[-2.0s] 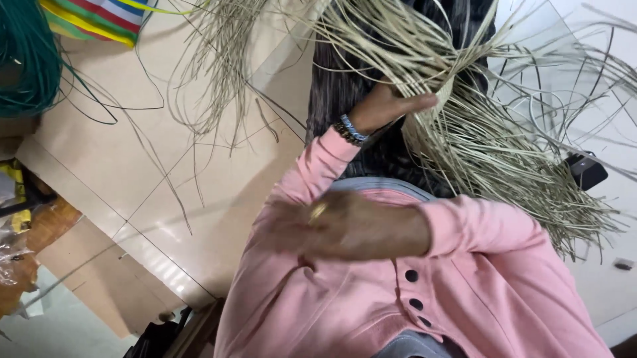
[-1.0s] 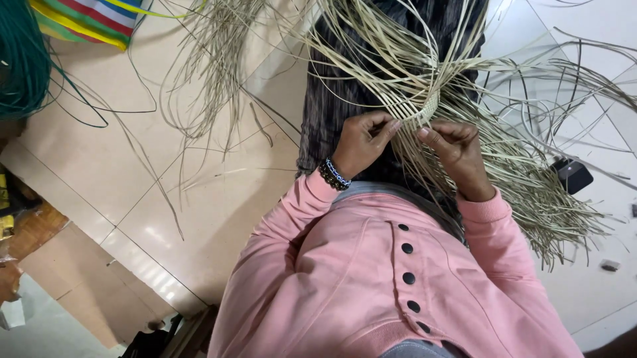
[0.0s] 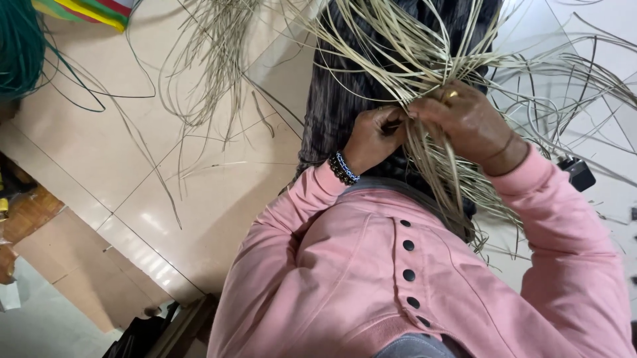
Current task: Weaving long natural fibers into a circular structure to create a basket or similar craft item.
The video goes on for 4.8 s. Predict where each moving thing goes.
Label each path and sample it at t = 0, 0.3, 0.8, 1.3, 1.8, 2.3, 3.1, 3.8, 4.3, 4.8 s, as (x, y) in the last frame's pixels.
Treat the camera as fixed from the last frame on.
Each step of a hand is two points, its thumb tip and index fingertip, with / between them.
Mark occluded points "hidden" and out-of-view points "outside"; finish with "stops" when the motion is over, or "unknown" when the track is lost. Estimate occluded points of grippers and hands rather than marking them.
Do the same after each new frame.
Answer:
left hand: (405, 123)/(408, 118) (404, 126)/(413, 122) (402, 123)/(411, 123) (411, 124)/(412, 127) (408, 120)/(413, 113) (408, 122)/(418, 121) (415, 129)/(421, 123) (401, 115)/(412, 117) (403, 120)/(411, 118) (411, 132)/(413, 128)
right hand: (421, 110)/(419, 108) (424, 103)/(406, 106) (421, 122)/(414, 118) (416, 123)/(412, 117) (423, 128)/(419, 128) (419, 125)/(419, 121) (418, 119)/(421, 110) (422, 118)/(414, 115) (420, 132)/(422, 134) (410, 125)/(414, 114)

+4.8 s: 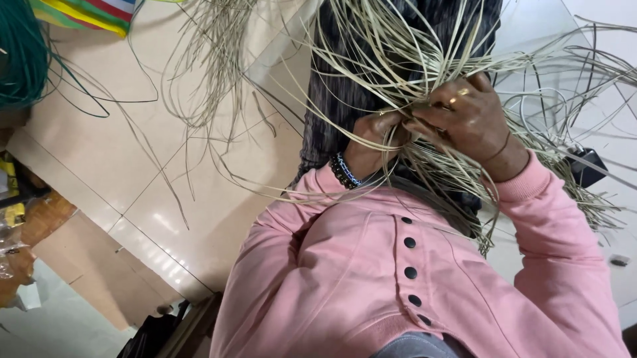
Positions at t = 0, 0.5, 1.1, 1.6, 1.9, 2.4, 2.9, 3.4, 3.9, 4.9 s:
left hand: (410, 130)/(413, 125) (405, 116)/(410, 113) (409, 127)/(406, 118) (405, 119)/(406, 119) (389, 109)/(399, 111) (399, 124)/(401, 121) (385, 106)/(380, 98) (388, 83)/(394, 90) (376, 81)/(384, 79) (413, 117)/(395, 111)
right hand: (409, 122)/(414, 111) (422, 131)/(415, 134) (414, 120)/(407, 112) (417, 130)/(412, 129) (409, 104)/(406, 98) (407, 118)/(406, 112) (408, 159)/(409, 161) (385, 130)/(385, 120) (449, 202)/(450, 190) (392, 152)/(411, 160)

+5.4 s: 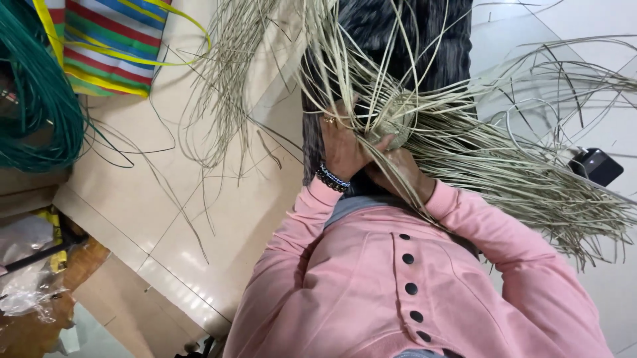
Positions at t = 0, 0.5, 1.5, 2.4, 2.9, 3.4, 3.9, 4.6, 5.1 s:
partly woven straw basket with long loose fibers: (394, 121) (392, 122) (394, 106) (390, 96) (388, 92) (397, 96) (397, 98) (395, 104) (399, 107)
left hand: (391, 133)/(362, 95) (372, 109)/(355, 94) (325, 143)/(328, 134) (373, 123)/(370, 122) (379, 126)/(371, 113) (383, 108)/(367, 74) (347, 122)/(328, 91) (362, 128)/(366, 132) (370, 132)/(373, 132)
right hand: (384, 161)/(383, 168) (357, 168)/(364, 162) (373, 153)/(382, 159) (377, 120)/(366, 114) (379, 124)/(372, 115) (354, 146)/(352, 137) (368, 143)/(371, 125) (395, 128)/(396, 141) (415, 117)/(415, 102)

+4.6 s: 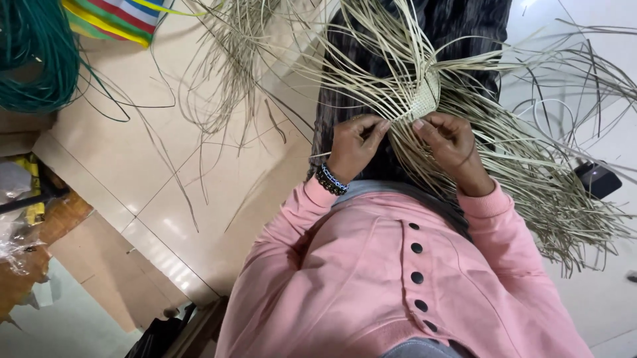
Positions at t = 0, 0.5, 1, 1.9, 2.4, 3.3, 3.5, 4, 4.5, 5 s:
left hand: (386, 119)/(389, 123) (392, 123)/(395, 124) (399, 127)/(402, 123) (402, 131)/(404, 129) (400, 127)/(404, 120) (401, 124)/(409, 119) (409, 133)/(409, 125) (407, 131)/(408, 122) (404, 128)/(411, 122) (410, 132)/(407, 120)
right hand: (419, 122)/(417, 136) (439, 113)/(444, 98) (414, 123)/(410, 119) (417, 127)/(409, 124) (420, 134)/(409, 134) (415, 130)/(410, 133) (407, 116)/(402, 116) (418, 122)/(410, 132) (418, 133)/(410, 134) (408, 118)/(404, 109)

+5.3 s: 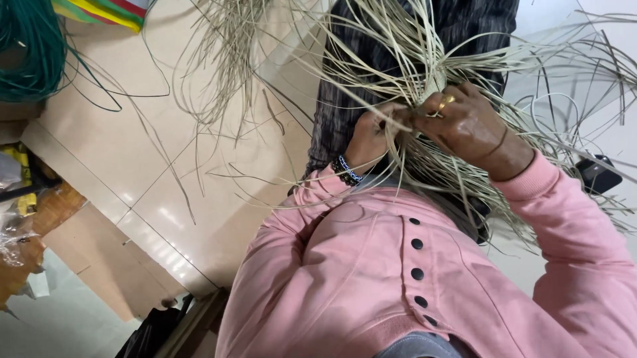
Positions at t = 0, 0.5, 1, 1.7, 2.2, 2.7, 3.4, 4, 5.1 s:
partly woven straw basket with long loose fibers: (432, 84) (427, 91) (428, 93) (427, 89) (430, 85) (431, 92) (429, 98) (422, 101) (427, 103)
left hand: (402, 122)/(409, 116) (416, 128)/(412, 118) (406, 114)/(407, 109) (395, 109)/(402, 111) (395, 101)/(395, 105) (388, 91)/(400, 99) (398, 96)/(402, 105) (409, 101)/(404, 99) outside
right hand: (420, 123)/(421, 123) (411, 88)/(403, 85) (421, 133)/(418, 132) (414, 116)/(416, 114) (414, 113)/(415, 107) (375, 148)/(384, 128) (385, 169)/(392, 160) (574, 234)/(591, 237) (414, 141)/(427, 156)

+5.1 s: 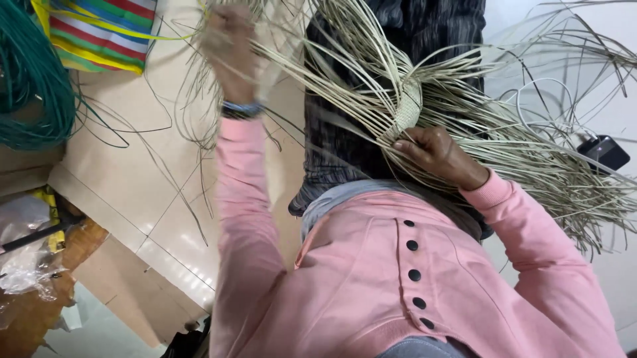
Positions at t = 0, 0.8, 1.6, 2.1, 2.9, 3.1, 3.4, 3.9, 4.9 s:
partly woven straw basket with long loose fibers: (406, 107) (408, 104) (402, 88) (404, 88) (404, 92) (404, 93) (400, 96) (402, 96) (406, 86)
left hand: (236, 21)/(241, 23) (391, 127)/(374, 143) (389, 116)/(385, 126) (388, 108)/(372, 80) (332, 137)/(335, 136) (357, 150)/(355, 141) (367, 115)/(365, 129) (370, 118)/(375, 121) (377, 119)/(375, 118)
right hand: (397, 145)/(412, 158) (392, 147)/(401, 163) (392, 123)/(381, 106) (388, 122)/(391, 116) (415, 103)/(411, 112) (408, 112)/(409, 139) (396, 124)/(393, 133) (422, 108)/(409, 113) (387, 127)/(386, 124)

